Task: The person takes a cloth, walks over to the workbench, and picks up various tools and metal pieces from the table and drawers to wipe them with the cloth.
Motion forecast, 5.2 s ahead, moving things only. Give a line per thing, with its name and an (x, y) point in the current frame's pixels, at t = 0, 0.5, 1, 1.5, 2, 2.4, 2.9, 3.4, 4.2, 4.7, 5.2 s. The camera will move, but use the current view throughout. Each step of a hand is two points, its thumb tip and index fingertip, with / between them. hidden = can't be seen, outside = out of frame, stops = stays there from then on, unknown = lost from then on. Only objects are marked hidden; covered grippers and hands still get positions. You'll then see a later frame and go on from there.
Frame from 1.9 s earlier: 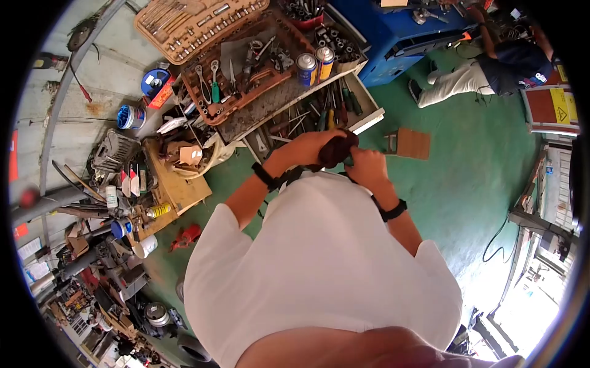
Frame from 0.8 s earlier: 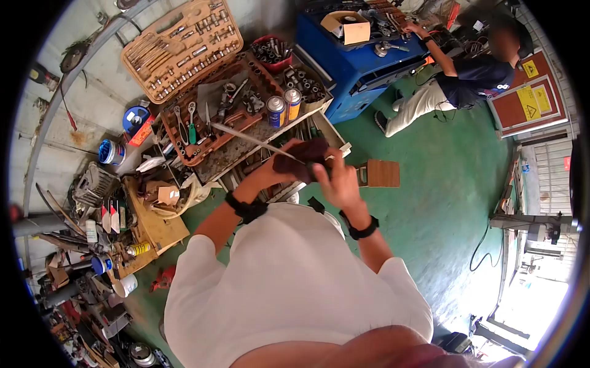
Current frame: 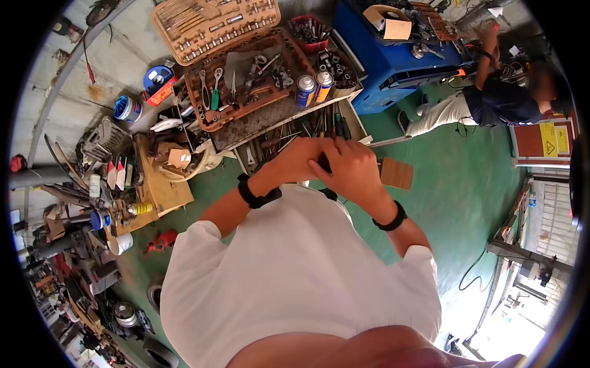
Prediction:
dark maroon cloth: (324, 162) (309, 167) (285, 155) (299, 110) (296, 144) (295, 179) (289, 191) (273, 215) (291, 191) (336, 200) (366, 172)
long green-handled screwdriver: (355, 149) (340, 167) (334, 172) (317, 130) (338, 157) (331, 176) (322, 184) (307, 201) (256, 173) (309, 188) (295, 208)
left hand: (331, 169)/(333, 154) (307, 167)/(312, 153) (283, 166)/(287, 143) (304, 137)/(295, 113) (293, 158)/(304, 130) (305, 193)/(313, 169) (291, 195)/(306, 173) (276, 231)/(289, 203) (293, 186)/(276, 172) (298, 188)/(312, 181) (266, 219)/(281, 210)
right hand: (317, 164)/(323, 152) (312, 160)/(326, 163) (334, 166)/(341, 174) (320, 132)/(327, 142) (330, 152)/(341, 155) (312, 187)/(324, 183) (317, 184)/(325, 185) (290, 199)/(306, 202) (306, 203)/(290, 168) (349, 187)/(343, 177) (365, 165)/(363, 158)

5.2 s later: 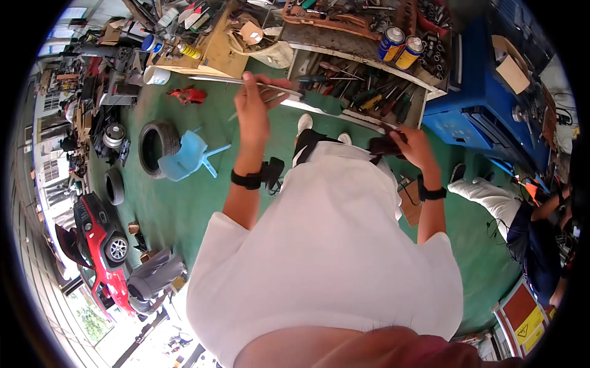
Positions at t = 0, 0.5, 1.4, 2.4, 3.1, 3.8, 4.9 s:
dark maroon cloth: (385, 145) (352, 114) (345, 121) (355, 102) (411, 128) (432, 119) (382, 119)
long green-handled screwdriver: (281, 90) (319, 94) (312, 110) hidden (316, 110) (338, 113) (327, 132)
left hand: (246, 74)/(268, 83) (317, 85)/(331, 102) (318, 113)/(312, 96) (323, 124)/(315, 122) (299, 121)/(291, 128) (327, 117)/(316, 127) (326, 134)/(314, 139)
right hand: (389, 137)/(394, 131) (351, 140)/(349, 120) (351, 138)/(347, 109) (340, 132)/(341, 110) (415, 123)/(418, 105) (436, 135)/(427, 93) (377, 122)/(386, 118)

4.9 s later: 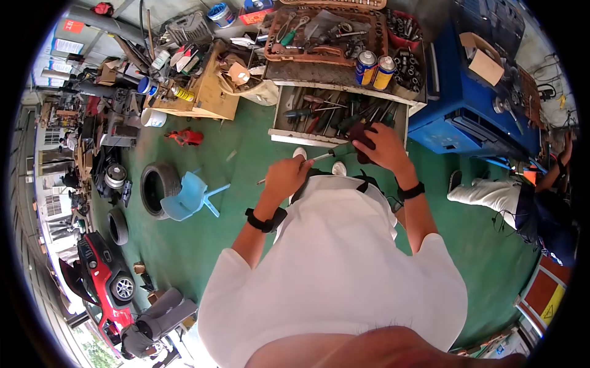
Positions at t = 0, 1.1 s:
dark maroon cloth: (362, 141) (347, 145)
left hand: (312, 162)/(302, 168) (319, 160)/(314, 158)

